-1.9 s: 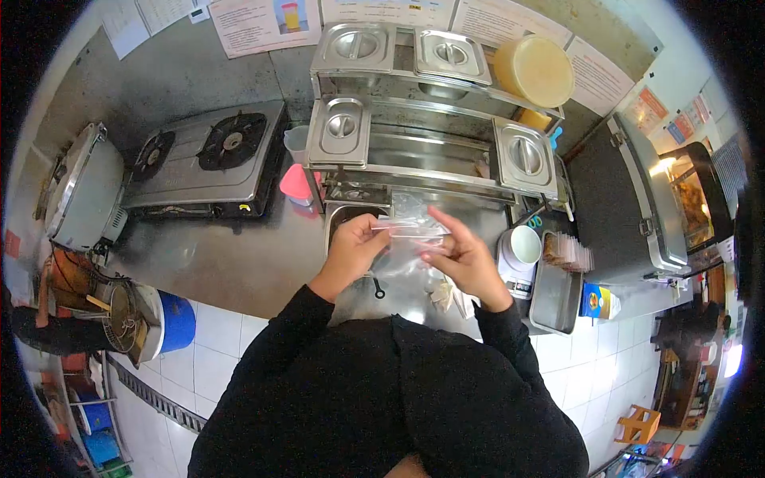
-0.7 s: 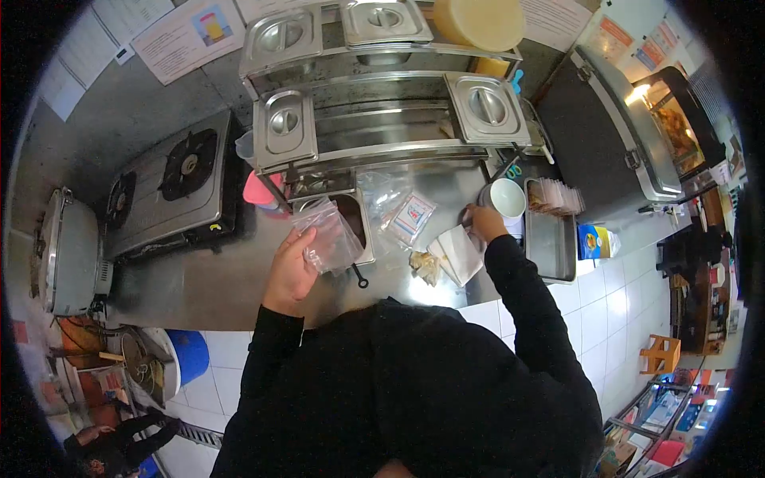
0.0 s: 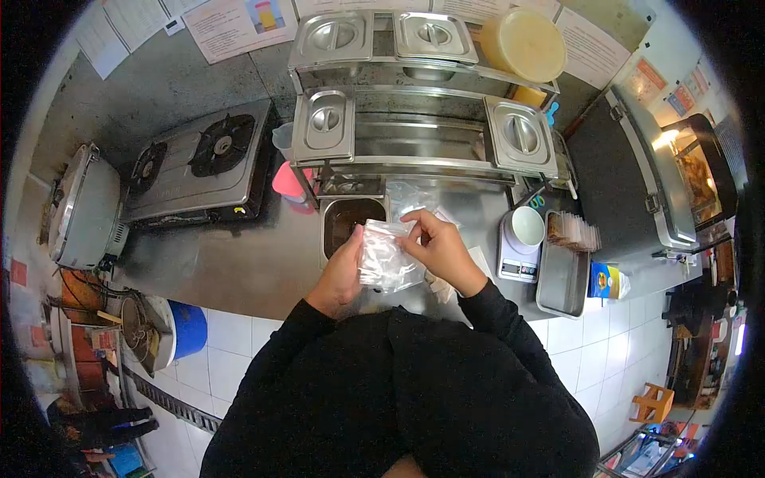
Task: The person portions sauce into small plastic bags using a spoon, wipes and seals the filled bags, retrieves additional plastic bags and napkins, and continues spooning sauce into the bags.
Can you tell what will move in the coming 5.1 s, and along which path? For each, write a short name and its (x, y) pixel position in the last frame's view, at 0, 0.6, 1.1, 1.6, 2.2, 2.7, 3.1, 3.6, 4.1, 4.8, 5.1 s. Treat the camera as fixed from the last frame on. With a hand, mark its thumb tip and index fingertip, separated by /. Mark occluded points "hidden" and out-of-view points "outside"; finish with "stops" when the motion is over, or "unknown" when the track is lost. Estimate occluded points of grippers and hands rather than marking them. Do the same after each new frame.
bunch of small clear zip bags: (387, 255) (342, 230) (344, 232) (342, 231) (343, 230) (345, 226) (342, 227) (366, 241) (363, 297) (339, 240) (349, 237)
labelled pack of zip bags: (432, 235) (426, 240) (454, 226) (473, 210) stops
crumpled clear wrapper with label: (412, 197) (412, 197) (412, 197) (403, 209) (468, 187) (441, 184) stops
small clear zip bag: hidden hidden (403, 223) (403, 223) (403, 223) (403, 223) (397, 228) (250, 248) hidden hidden hidden
left hand: (371, 233)/(391, 232) (327, 222)/(335, 212) (329, 224)/(336, 215) (327, 223)/(334, 214) (325, 221)/(333, 211) (330, 217)/(339, 207) (326, 219)/(335, 208) (359, 233)/(370, 231) (364, 236)/(390, 250) (329, 234)/(338, 232) (346, 230)/(352, 225)
right hand: (401, 242)/(404, 228) (440, 250)/(419, 229) (463, 231)/(457, 211) (408, 225)/(409, 202) (470, 194)/(482, 175) (398, 221)/(426, 188) (403, 227)/(419, 193) (404, 266)/(389, 238) (382, 285)/(352, 279) (416, 249)/(424, 239) (422, 253)/(423, 243)

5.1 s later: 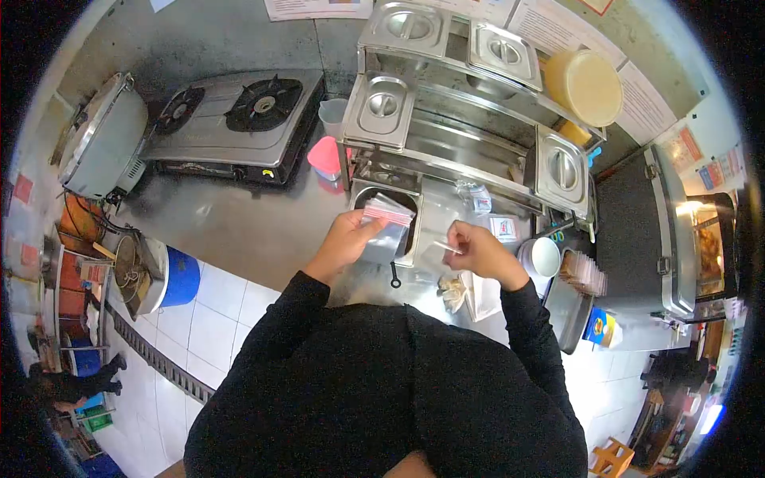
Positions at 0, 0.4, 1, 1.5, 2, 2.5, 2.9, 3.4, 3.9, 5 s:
bunch of small clear zip bags: (385, 227) (415, 238) (409, 233) (383, 237) (385, 266) (416, 284) (410, 293) (407, 304) (401, 342) (325, 273)
small clear zip bag: hidden hidden hidden (416, 247) (419, 280) (435, 289) (429, 293) (423, 302) (413, 312) (345, 256)
small clear zip bag: (442, 256) (426, 232) hidden hidden hidden hidden hidden hidden hidden hidden
left hand: (384, 220)/(389, 216) (414, 246)/(420, 243) (411, 238)/(420, 229) (402, 240)/(406, 235) (400, 288)/(391, 286) (435, 297)/(429, 298) (424, 299)/(419, 301) (417, 309)/(405, 305) (416, 337)/(406, 327) (341, 284)/(332, 263)
right hand: (450, 260)/(454, 250) (418, 244)/(422, 209) (408, 246)/(408, 221) (400, 258)/(407, 226) (445, 278)/(445, 276) (430, 309)/(437, 307) (424, 312)/(432, 317) (425, 307)/(430, 310) (414, 321)/(417, 304) (343, 266)/(339, 244)

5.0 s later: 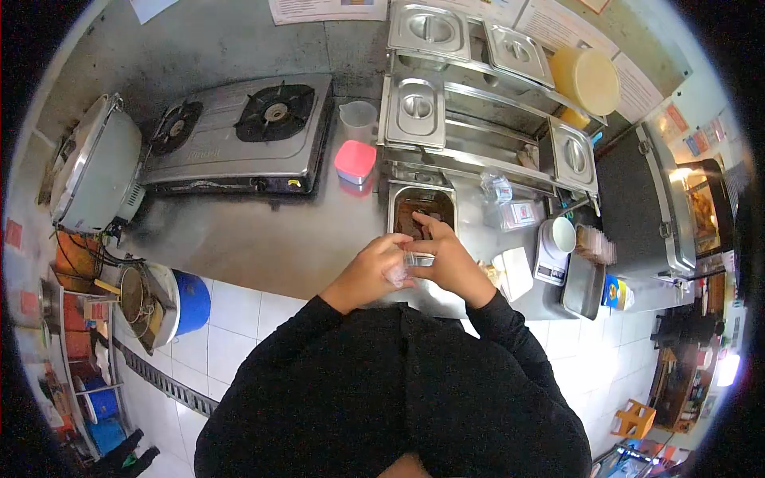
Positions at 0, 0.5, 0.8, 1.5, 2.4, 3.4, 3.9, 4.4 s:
bunch of small clear zip bags: (397, 276) (351, 236) (347, 235) (343, 227) (357, 222) (399, 218) stops
black measuring spoon: hidden (431, 241) (431, 236) (429, 239) (434, 233) (455, 202) (454, 207) (452, 210)
small clear zip bag: (414, 257) (375, 234) (369, 227) (367, 218) (381, 213) (422, 214) stops
left hand: (414, 284)/(403, 265) (384, 246)/(360, 242) (377, 238)/(357, 239) (376, 231)/(357, 228) (390, 228)/(369, 227) (429, 224)/(420, 206) (427, 224)/(418, 202) (428, 227)/(419, 209)
right hand: (412, 267)/(407, 247) (435, 246)/(444, 237) (448, 234)/(451, 233) (442, 242)/(443, 240) (451, 240)/(450, 242) (481, 224)/(484, 220) (484, 229)/(486, 225) (481, 231)/(483, 228)

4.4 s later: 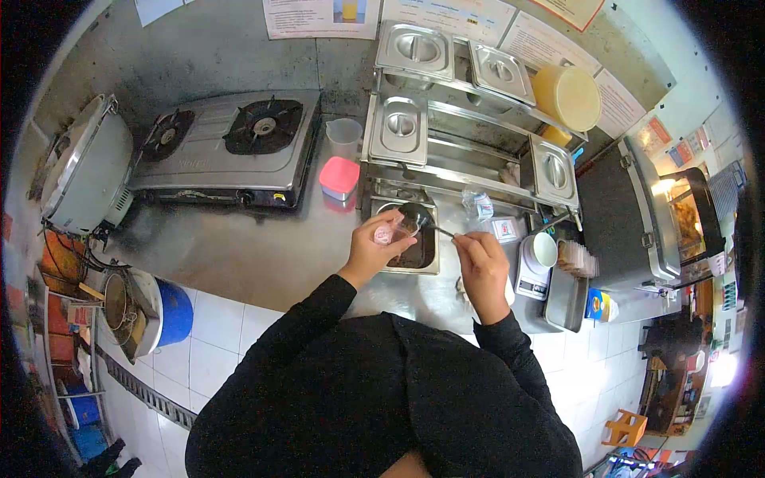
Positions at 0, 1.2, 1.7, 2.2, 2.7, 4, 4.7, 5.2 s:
bunch of small clear zip bags: (382, 234) (380, 236) (411, 251) (543, 250) (530, 267) (494, 260) (396, 241) (405, 236)
black measuring spoon: (433, 225) hidden hidden (419, 253) (419, 253) (419, 253) hidden hidden
small clear zip bag: (405, 228) (413, 250) (434, 268) (553, 278) (583, 288) stops
left hand: (409, 241)/(400, 224) (407, 244)/(389, 248) (439, 257)/(424, 261) (555, 259)/(546, 260) (533, 251)/(533, 252) (511, 266)/(505, 266) (413, 249)/(410, 248) (419, 245)/(411, 247)
right hand: (460, 244)/(462, 241) (421, 251)/(427, 228) (457, 273)/(464, 253) (576, 294)/(582, 281) (588, 286)/(586, 289) (506, 273)/(505, 264) (433, 255)/(435, 256) (417, 253)/(427, 257)

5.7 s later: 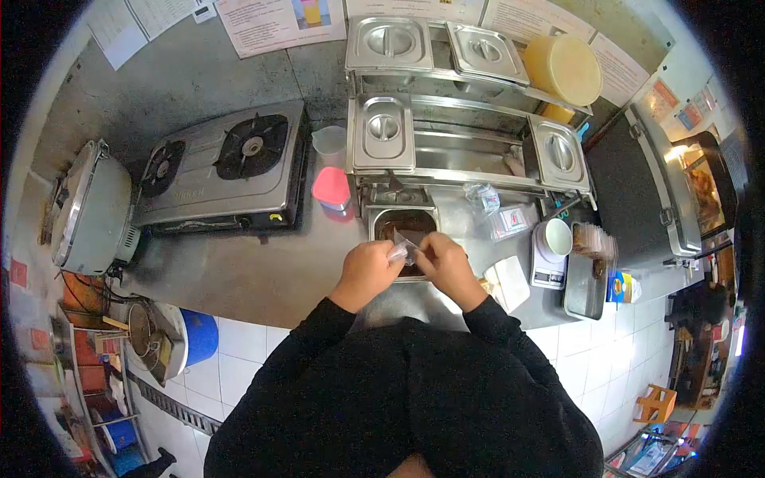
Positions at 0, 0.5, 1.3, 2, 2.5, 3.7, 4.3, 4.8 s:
bunch of small clear zip bags: (396, 253) (396, 277) (330, 260) (334, 254) (360, 256) (376, 246) (374, 248) (362, 249)
black measuring spoon: hidden hidden (416, 241) (420, 256) (434, 230) (423, 227) (429, 243) hidden
small clear zip bag: (406, 245) (409, 253) (349, 249) (354, 242) (377, 238) (393, 236) (389, 236) (400, 255)
left hand: (399, 258)/(388, 260) (407, 278)/(394, 268) (361, 265)/(335, 264) (365, 260)/(348, 250) (390, 256)/(370, 253) (400, 247)/(391, 239) (400, 251)/(388, 246) (397, 251)/(381, 254)
right hand: (420, 252)/(428, 258) (412, 266)/(407, 246) (422, 244)/(425, 244) (430, 261)/(431, 263) (452, 242)/(453, 241) (444, 244)/(446, 239) (433, 250)/(436, 244) (419, 252)/(418, 243)

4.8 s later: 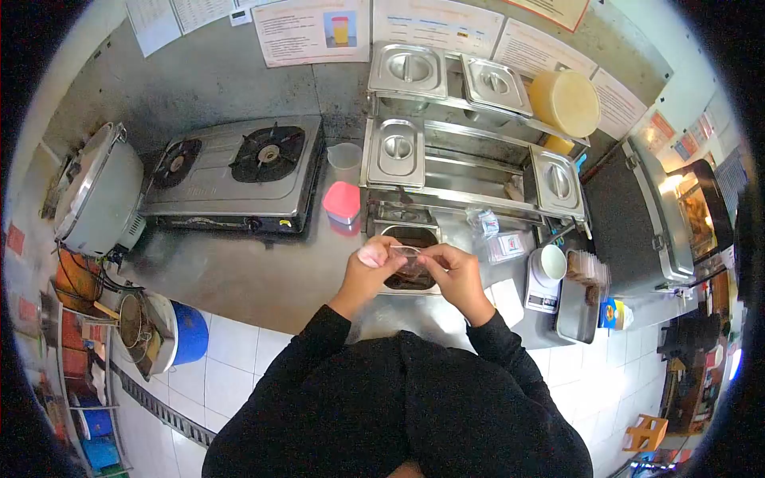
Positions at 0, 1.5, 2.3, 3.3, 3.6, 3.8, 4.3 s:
bunch of small clear zip bags: (372, 255) (571, 291) (533, 278) (534, 270) (515, 275) (496, 276) (392, 284)
small clear zip bag: (406, 263) (573, 308) (592, 293) (597, 299) (592, 294) stops
left hand: (404, 259)/(389, 261) (585, 298)/(575, 302) (533, 263)/(536, 267) (545, 276)/(540, 273) (531, 287)/(524, 284) (513, 290)/(508, 285) (413, 295)/(407, 294)
right hand: (424, 261)/(424, 253) (604, 302)/(608, 287) (602, 297)/(607, 293) (603, 298)/(608, 299) (576, 280)/(579, 271) (513, 290)/(508, 285) (415, 301)/(412, 295)

